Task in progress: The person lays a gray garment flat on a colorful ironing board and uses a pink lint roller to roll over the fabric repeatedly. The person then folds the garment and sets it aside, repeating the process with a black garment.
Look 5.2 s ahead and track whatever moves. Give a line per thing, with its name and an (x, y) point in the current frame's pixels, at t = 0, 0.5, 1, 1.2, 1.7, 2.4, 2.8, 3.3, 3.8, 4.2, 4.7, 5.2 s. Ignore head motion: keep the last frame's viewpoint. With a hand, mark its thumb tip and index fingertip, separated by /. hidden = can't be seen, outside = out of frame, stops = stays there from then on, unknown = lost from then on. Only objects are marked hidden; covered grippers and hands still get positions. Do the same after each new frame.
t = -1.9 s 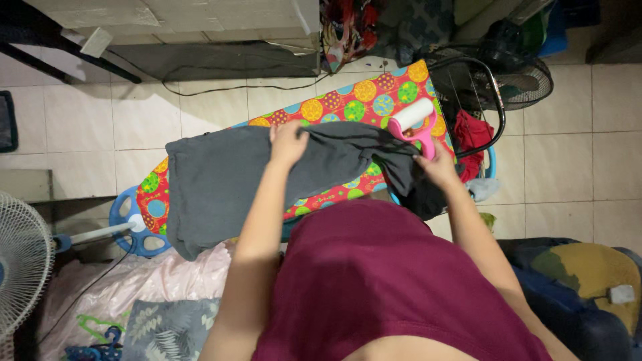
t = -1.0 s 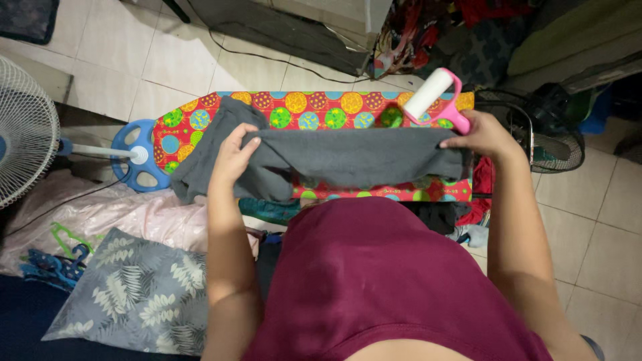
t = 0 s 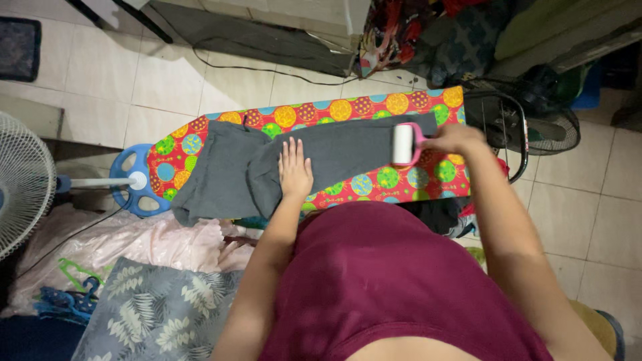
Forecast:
gray pants: (286, 163) (286, 163) (286, 163) (286, 163) (286, 163) (286, 163) (286, 163) (286, 163) (286, 163) (286, 163) (291, 153) (272, 156)
pink lint roller: (409, 144) (404, 136) (377, 133) (430, 128) (398, 132) (468, 133) (351, 135) (461, 136) (443, 123) (482, 150) (457, 160) (437, 156)
left hand: (308, 159)/(298, 141) (307, 158)/(297, 139) (307, 159)/(297, 140) (307, 158)/(298, 139) (309, 155)/(300, 136) (309, 154)/(301, 135) (310, 154)/(301, 134) (310, 153)/(302, 133) (311, 151)/(302, 131) (311, 151)/(302, 131) (300, 150)/(306, 150) (223, 168)/(194, 152)
right hand: (421, 147)/(432, 145) (412, 143)/(427, 137) (382, 135)/(391, 122) (437, 131)/(454, 127) (393, 138)/(408, 130) (466, 139)/(482, 140) (347, 137)/(360, 135) (463, 142)/(479, 141) (439, 132)/(438, 142) (474, 161)/(468, 174) (432, 174)/(442, 178) (298, 197)/(292, 163)

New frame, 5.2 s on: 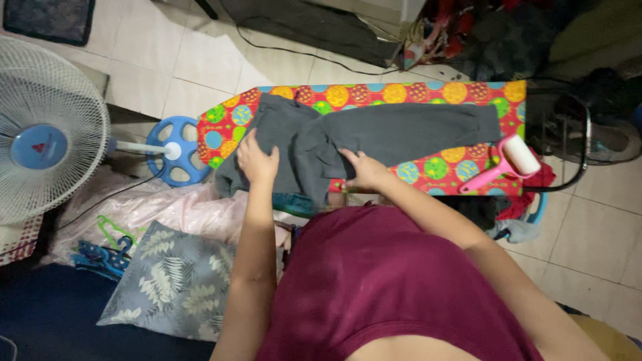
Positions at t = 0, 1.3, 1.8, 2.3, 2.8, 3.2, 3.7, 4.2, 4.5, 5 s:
gray pants: (321, 142) (297, 146) (325, 136) (350, 121) (366, 122) (351, 126) (349, 127) (343, 135) (347, 138) (341, 140)
pink lint roller: (507, 164) (507, 164) (507, 164) (507, 164) (507, 164) (507, 164) (507, 164) (507, 164) (517, 160) (416, 163)
left hand: (277, 148)/(253, 130) (252, 123)/(228, 121) (281, 138)/(270, 127) (290, 140)/(290, 137) (266, 121)/(267, 106) (273, 156)/(265, 150) (280, 149)/(266, 137) (301, 170)/(282, 149) (378, 187)/(380, 170) (380, 183)/(382, 180)
right hand: (345, 185)/(343, 150) (327, 100)/(329, 94) (383, 121)/(388, 127) (413, 137)/(430, 131) (483, 131)/(488, 127) (407, 173)/(407, 152) (470, 141)/(467, 129) (450, 164)/(459, 154) (484, 163)/(497, 172) (412, 177)/(412, 182)

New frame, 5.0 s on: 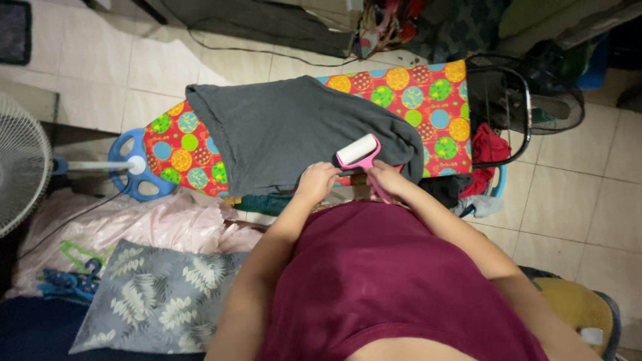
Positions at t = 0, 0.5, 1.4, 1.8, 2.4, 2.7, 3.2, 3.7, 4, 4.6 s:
pink lint roller: (360, 156) (320, 82) (267, 102) (263, 152) (200, 150) (165, 163) (277, 174) (210, 162) (324, 152) (293, 92)
left hand: (336, 178)/(338, 174) (331, 183)/(337, 179) (309, 199)/(313, 191) (288, 204)/(293, 194) (286, 210)/(294, 199) (286, 209)/(295, 200) (290, 208)/(299, 200) (293, 203)/(298, 194) (307, 194)/(312, 177) (315, 193)/(316, 174)
right hand: (368, 169)/(369, 173) (327, 87)/(328, 93) (285, 107)/(286, 111) (307, 154)/(313, 161) (235, 144)/(243, 148) (229, 160)/(237, 163) (316, 173)/(321, 177) (257, 166)/(264, 166) (353, 163)/(354, 171) (307, 103)/(310, 114)

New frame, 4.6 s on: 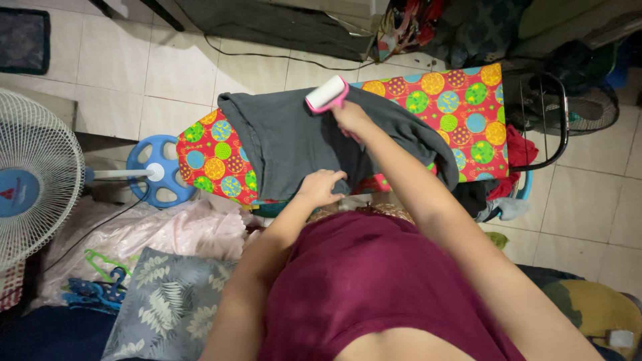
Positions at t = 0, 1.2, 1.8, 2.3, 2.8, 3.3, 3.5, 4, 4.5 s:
gray pants: (323, 140) (326, 143) (314, 142) (318, 141) (326, 128) (319, 144) (315, 143) (322, 119) (319, 163)
pink lint roller: (330, 98) (478, 138) (445, 76) (448, 112) (525, 87) (483, 111) (474, 115) (507, 58) (486, 96)
left hand: (342, 198)/(344, 178) (350, 114)/(346, 109) (288, 139)/(273, 126) (315, 166)/(313, 150) (254, 161)/(245, 159) (283, 168)/(265, 156) (288, 179)/(276, 152) (235, 152)/(224, 131) (284, 203)/(280, 197)
right hand: (334, 108)/(336, 119) (466, 171)/(481, 154) (446, 107)/(463, 102) (439, 143)/(455, 134) (504, 119)/(505, 112) (470, 136)/(481, 130) (463, 144)/(472, 133) (491, 97)/(494, 80) (477, 128)/(477, 110)

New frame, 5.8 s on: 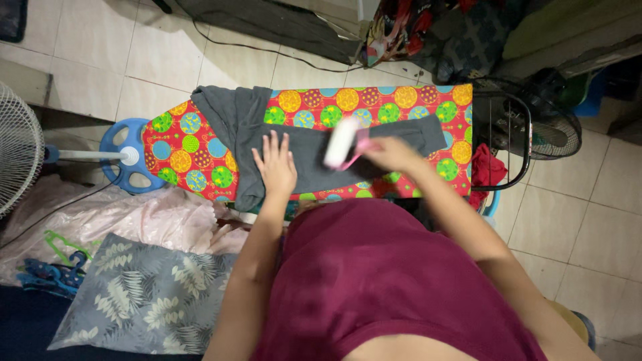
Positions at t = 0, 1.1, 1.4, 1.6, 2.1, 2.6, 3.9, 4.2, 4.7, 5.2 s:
pink lint roller: (349, 144) (422, 137) (356, 150) (412, 141) (438, 140) (423, 105) (428, 139) (422, 98) (389, 146) (367, 118)
left hand: (289, 154)/(284, 135) (301, 156)/(295, 138) (328, 157)/(321, 136) (328, 157)/(321, 137) (377, 167)/(383, 147) (396, 174)/(405, 158) (390, 175)/(406, 159) (390, 178)/(406, 159) (373, 180)/(378, 170) (346, 183)/(350, 173)
right hand: (362, 153)/(364, 147) (432, 146)/(449, 142) (364, 150)/(375, 143) (422, 144)/(433, 136) (448, 155)/(445, 163) (429, 113)/(432, 117) (433, 150)/(438, 150) (428, 104)/(430, 106) (395, 159)/(401, 159) (378, 133)/(379, 139)

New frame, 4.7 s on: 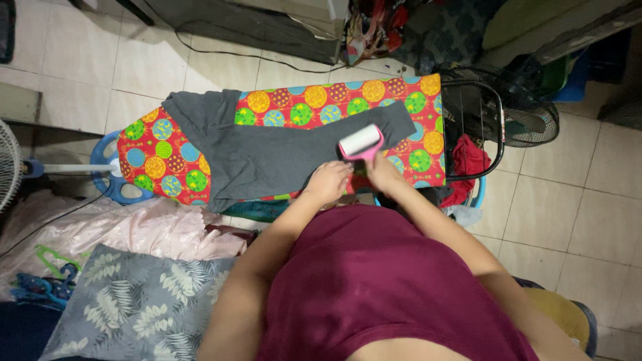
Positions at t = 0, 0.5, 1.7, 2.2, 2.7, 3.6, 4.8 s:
gray pants: (267, 153) (267, 153) (267, 153) (267, 153) (280, 153) (237, 157) (220, 158)
pink lint roller: (362, 145) (335, 119) (448, 154) stops
left hand: (345, 181)/(349, 171) (316, 186)/(319, 175) (343, 180)/(343, 179) (300, 160)/(302, 157) (227, 143)/(215, 143) (145, 187)/(148, 184) (138, 128)/(135, 111)
right hand: (367, 159)/(374, 159) (346, 133)/(348, 140) (436, 166)/(442, 161) (380, 165)/(390, 156) (313, 140)/(311, 128) (268, 172)/(261, 166) (160, 113)/(141, 87)

